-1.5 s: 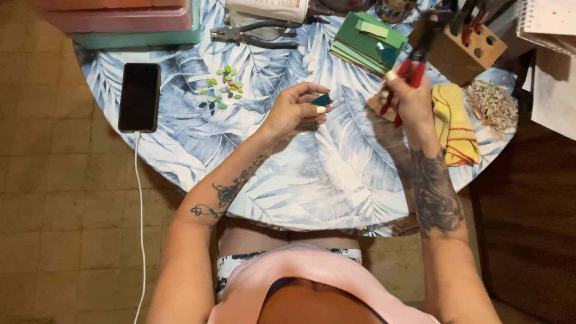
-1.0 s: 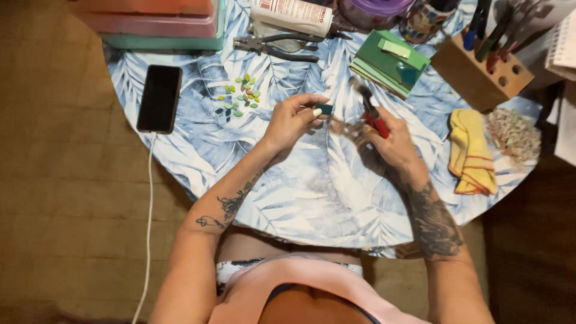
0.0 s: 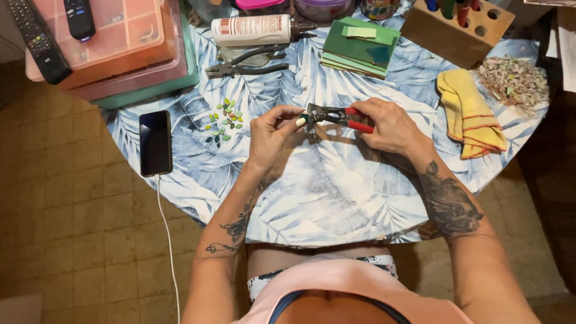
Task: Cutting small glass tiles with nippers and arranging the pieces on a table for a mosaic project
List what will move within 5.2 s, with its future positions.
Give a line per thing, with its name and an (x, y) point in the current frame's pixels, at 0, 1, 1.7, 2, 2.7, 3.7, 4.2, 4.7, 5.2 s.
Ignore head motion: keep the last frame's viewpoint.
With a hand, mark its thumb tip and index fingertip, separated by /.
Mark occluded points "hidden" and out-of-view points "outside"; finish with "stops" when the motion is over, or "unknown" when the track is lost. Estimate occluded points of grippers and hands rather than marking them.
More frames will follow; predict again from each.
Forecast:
red-handled tile nippers: (339, 117) (330, 125) (348, 102) (349, 100) (339, 111) (331, 122) (332, 124) (330, 128) (332, 129)
dark teal glass piece: (305, 118) (297, 128) hidden hidden (289, 109) (293, 113) (295, 118) (297, 124) (297, 125)
left hand: (301, 120)/(301, 108) (286, 108)/(309, 107) (323, 158)/(335, 154) (320, 155)/(326, 143) (293, 113)/(287, 98) (289, 114)/(289, 105) (293, 118)/(292, 109) (292, 121)/(295, 128) (291, 121)/(291, 133)
right hand: (362, 135)/(350, 109) (346, 131)/(347, 120) (356, 115)/(358, 100) (359, 115)/(359, 98) (354, 124)/(349, 107) (344, 141)/(337, 114) (347, 141)/(340, 116) (346, 148)/(336, 122) (346, 148)/(337, 121)

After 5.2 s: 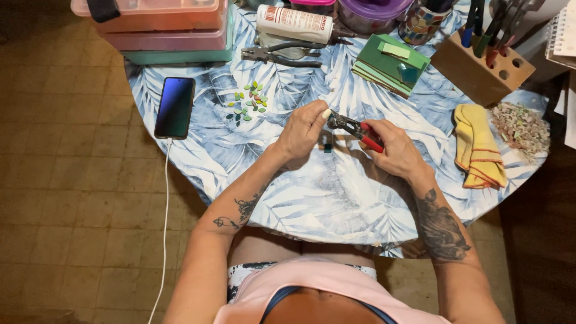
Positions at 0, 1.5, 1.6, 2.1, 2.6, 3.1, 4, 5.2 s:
right hand: (365, 151)/(362, 124) (365, 153)/(362, 132) (365, 152)/(363, 132) (369, 151)/(367, 135) (366, 153)/(363, 126) (370, 152)/(367, 132) (366, 152)/(362, 128) (365, 152)/(359, 126)

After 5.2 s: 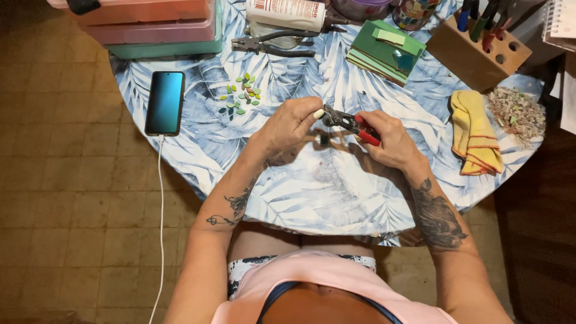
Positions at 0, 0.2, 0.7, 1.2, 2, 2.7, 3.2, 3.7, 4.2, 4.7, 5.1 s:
dark teal glass piece: (323, 112) (323, 113) (319, 110) (317, 111) (315, 119) (315, 121) (316, 122) (317, 122) (318, 119) (324, 114) (326, 113)
left hand: (318, 112)/(323, 117) (318, 111)/(323, 117) (316, 105)/(311, 116) (314, 101)/(314, 108) (315, 111)/(316, 112) (316, 113)/(317, 114) (317, 116)/(316, 116) (318, 115)/(315, 117) (314, 105)/(313, 114) (321, 107)/(322, 115) (324, 109)/(322, 116)
right hand: (362, 142)/(356, 116) (361, 142)/(357, 120) (368, 137)/(363, 114) (360, 145)/(354, 119) (358, 149)/(350, 120) (361, 149)/(351, 120) (360, 150)/(351, 121) (360, 150)/(351, 122) (361, 150)/(353, 124) (363, 146)/(357, 121) (367, 141)/(366, 127)

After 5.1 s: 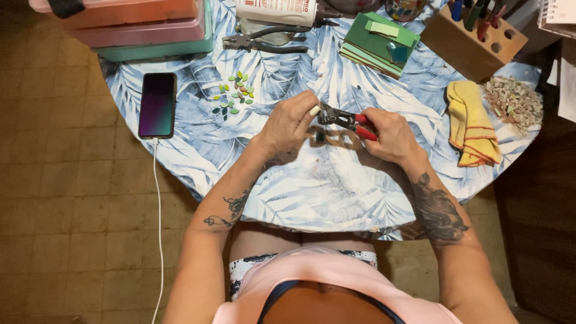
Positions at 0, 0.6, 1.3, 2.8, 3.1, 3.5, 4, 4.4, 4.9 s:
right hand: (362, 137)/(362, 122) (356, 141)/(351, 112) (357, 139)/(352, 115) (356, 144)/(346, 117) (357, 145)/(347, 118) (358, 138)/(353, 113) (361, 137)/(356, 111) (362, 137)/(358, 113) (360, 137)/(356, 119)

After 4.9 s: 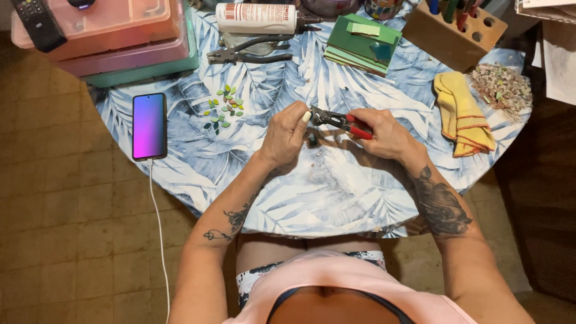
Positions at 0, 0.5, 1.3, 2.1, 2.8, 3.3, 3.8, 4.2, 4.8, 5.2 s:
left hand: (307, 113)/(306, 123) (306, 113)/(305, 123) (308, 117)/(304, 126) (305, 121)/(305, 127) (298, 110)/(304, 119) (308, 116)/(314, 100) (308, 113)/(311, 99) (311, 113)/(313, 100) (311, 115)/(314, 103) (306, 114)/(308, 112)

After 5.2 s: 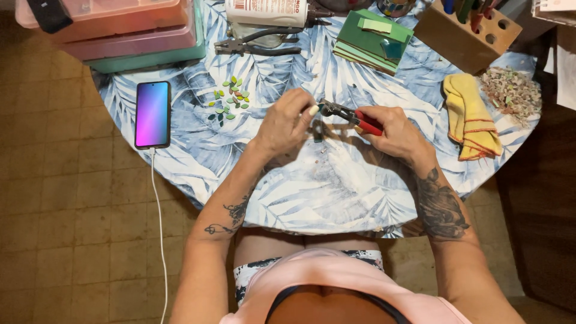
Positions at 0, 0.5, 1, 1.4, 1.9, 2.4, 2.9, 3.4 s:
left hand: (314, 109)/(315, 107) (309, 103)/(309, 115) (313, 104)/(311, 116) (311, 103)/(312, 117) (313, 107)/(311, 117) (314, 108)/(311, 118) (314, 108)/(312, 120) (312, 112)/(304, 121)

